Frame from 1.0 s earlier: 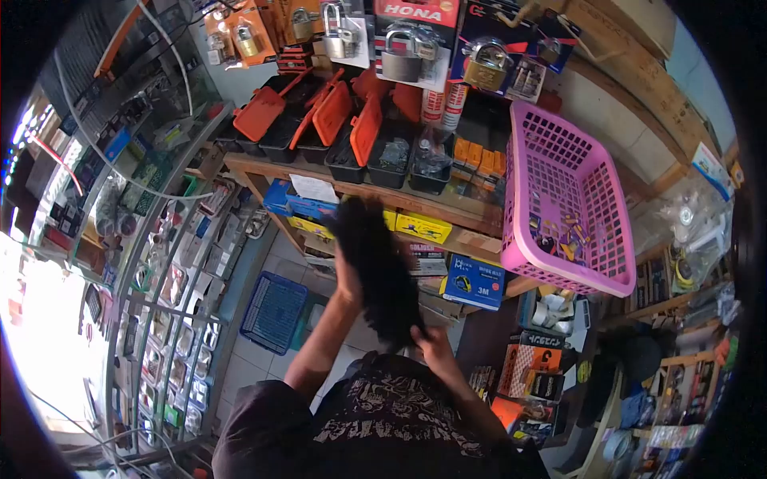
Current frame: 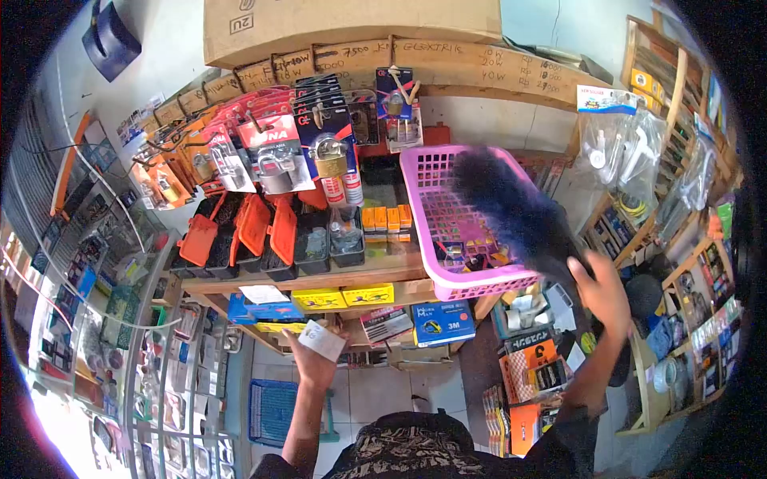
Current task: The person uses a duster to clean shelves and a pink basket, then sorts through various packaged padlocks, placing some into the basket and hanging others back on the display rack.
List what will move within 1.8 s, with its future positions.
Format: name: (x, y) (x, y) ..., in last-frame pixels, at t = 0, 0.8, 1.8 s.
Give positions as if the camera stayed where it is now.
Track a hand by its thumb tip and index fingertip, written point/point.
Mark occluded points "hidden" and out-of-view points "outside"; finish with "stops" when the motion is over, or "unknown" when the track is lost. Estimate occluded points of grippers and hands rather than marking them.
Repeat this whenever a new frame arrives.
black feather duster: (518, 218) (468, 229) (468, 229)
brass padlock in blue card package: (321, 341) (341, 346) (433, 149)
left hand: (281, 329)/(321, 322) (305, 332)/(343, 328) (418, 135)/(407, 169)
right hand: (572, 264)/(575, 262) (409, 336)/(406, 321) (456, 134)/(440, 163)

